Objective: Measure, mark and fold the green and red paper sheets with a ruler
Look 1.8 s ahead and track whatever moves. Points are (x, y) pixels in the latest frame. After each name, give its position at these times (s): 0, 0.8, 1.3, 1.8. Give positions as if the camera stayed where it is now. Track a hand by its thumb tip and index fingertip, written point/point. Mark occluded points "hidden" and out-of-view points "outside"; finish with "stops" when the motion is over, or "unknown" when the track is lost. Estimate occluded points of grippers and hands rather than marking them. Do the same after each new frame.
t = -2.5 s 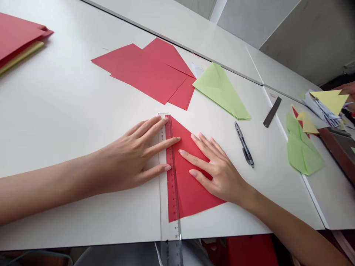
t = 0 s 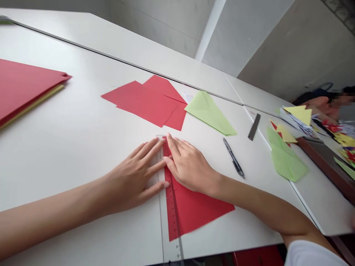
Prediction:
folded red paper sheet: (191, 196) (192, 180) (187, 175) hidden
clear plastic ruler: (169, 203) (172, 194) (176, 220) (226, 174)
left hand: (167, 182)/(172, 161) (156, 168)/(175, 173) (154, 161)/(162, 159) unknown
right hand: (165, 158)/(167, 135) (220, 222)/(224, 186) outside/(191, 237) (259, 242)/(252, 211)

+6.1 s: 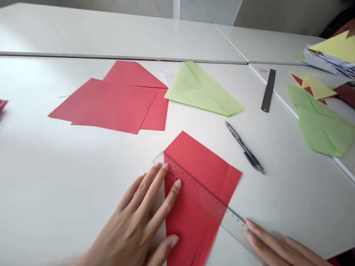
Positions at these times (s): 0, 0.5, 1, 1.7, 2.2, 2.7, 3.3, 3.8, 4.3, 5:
folded red paper sheet: (195, 196) (196, 196) (196, 206) (176, 192) (174, 192) (175, 189) (175, 189) (175, 194) (175, 189) (173, 200)
clear plastic ruler: (211, 207) (210, 206) (228, 210) (231, 199) (214, 209) (217, 217) (217, 217) (220, 220) (216, 207) (218, 209)
left hand: (168, 228)/(181, 186) (170, 228)/(180, 187) (169, 229)/(189, 196) (174, 237)/(176, 203) (157, 226)/(167, 206) (162, 208)/(180, 187) (166, 210)/(180, 178) (167, 218)/(181, 178) (165, 210)/(180, 174) (169, 236)/(169, 177)

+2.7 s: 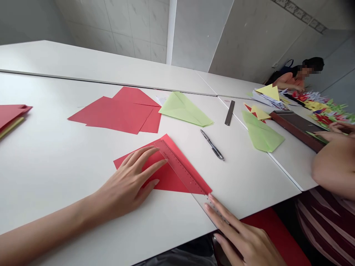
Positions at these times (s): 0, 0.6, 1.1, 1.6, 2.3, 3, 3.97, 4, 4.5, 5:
folded red paper sheet: (164, 166) (163, 167) (164, 167) (163, 166) (162, 167) (161, 172) (160, 205) (161, 207) (177, 208) (176, 202)
clear plastic ruler: (191, 185) (191, 185) (193, 184) (191, 179) (191, 176) (209, 167) (185, 181) (182, 184) (187, 192) (187, 188)
left hand: (154, 178)/(167, 165) (157, 184)/(168, 159) (157, 183)/(168, 157) (156, 181)/(168, 155) (158, 192)/(161, 152) (155, 196)/(162, 194) (136, 179)/(133, 195) (135, 180)/(132, 196) (154, 198)/(166, 177) (150, 199)/(168, 174)
right hand: (224, 231)/(205, 208) (226, 227)/(207, 209) (223, 227)/(208, 205) (229, 223)/(210, 204) (235, 219)/(218, 200) (240, 213)/(231, 197) (225, 224)/(212, 209) (222, 223)/(207, 208) (220, 222)/(207, 208) (218, 219)/(202, 203)

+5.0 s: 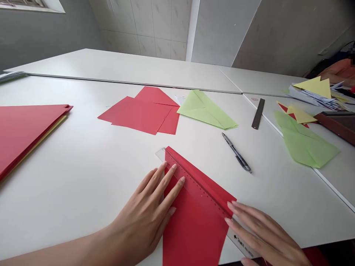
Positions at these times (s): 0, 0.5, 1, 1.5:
folded red paper sheet: (194, 214) (193, 204) (192, 200) (193, 201)
clear plastic ruler: (206, 199) (204, 197) (201, 191) (201, 195)
right hand: (242, 243)/(224, 220) (234, 227)/(217, 206) unknown

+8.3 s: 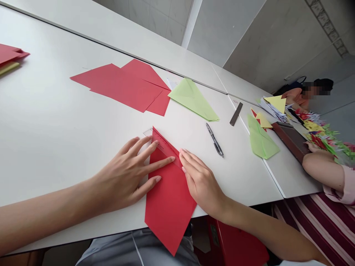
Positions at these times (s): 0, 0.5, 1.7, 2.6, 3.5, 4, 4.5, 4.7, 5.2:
folded red paper sheet: (171, 191) (170, 193) (170, 186) (171, 189) (175, 190) (172, 196) (169, 143) (173, 147) (172, 148)
clear plastic ruler: (180, 163) (179, 164) (191, 176) (190, 172) (192, 173) (217, 155) (225, 175) stops
left hand: (156, 175)/(176, 160) (156, 175)/(177, 159) (154, 179)/(175, 161) (156, 177)/(175, 159) (158, 176)/(179, 159) (138, 240)/(171, 192) (179, 117)/(149, 118) (182, 133)/(160, 128) (164, 145)/(148, 155)
right hand: (188, 168)/(173, 153) (180, 178)/(175, 155) (166, 147)/(158, 128) (168, 142)/(159, 125) (217, 209)/(214, 189) (234, 192)/(229, 172) (233, 167)/(232, 143) (203, 150)/(206, 130) (194, 150)/(193, 141)

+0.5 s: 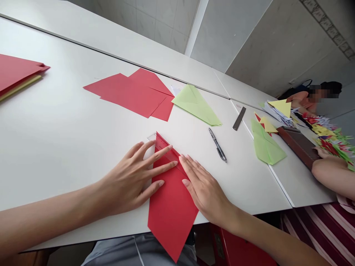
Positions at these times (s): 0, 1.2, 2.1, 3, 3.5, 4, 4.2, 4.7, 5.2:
folded red paper sheet: (173, 198) (173, 190) (175, 194) (178, 195) (175, 201) (173, 149) (176, 152) (176, 153) (209, 208)
clear plastic ruler: (182, 168) (195, 181) (193, 177) (196, 178) (220, 160) (228, 181) stops
left hand: (160, 180)/(180, 164) (158, 183)/(178, 165) (160, 181)/(179, 164) (162, 180)/(182, 164) (142, 244)/(175, 197) (183, 124)/(155, 125) (186, 138)/(164, 134) (168, 150)/(153, 159) (144, 191)/(174, 182)
right hand: (183, 183)/(178, 159) (170, 152)/(163, 133) (172, 147)/(163, 131) (221, 217)/(217, 195) (239, 199)/(233, 178) (237, 172)/(235, 148) (206, 155)/(209, 135) (197, 155)/(197, 146) (225, 199)/(216, 185)

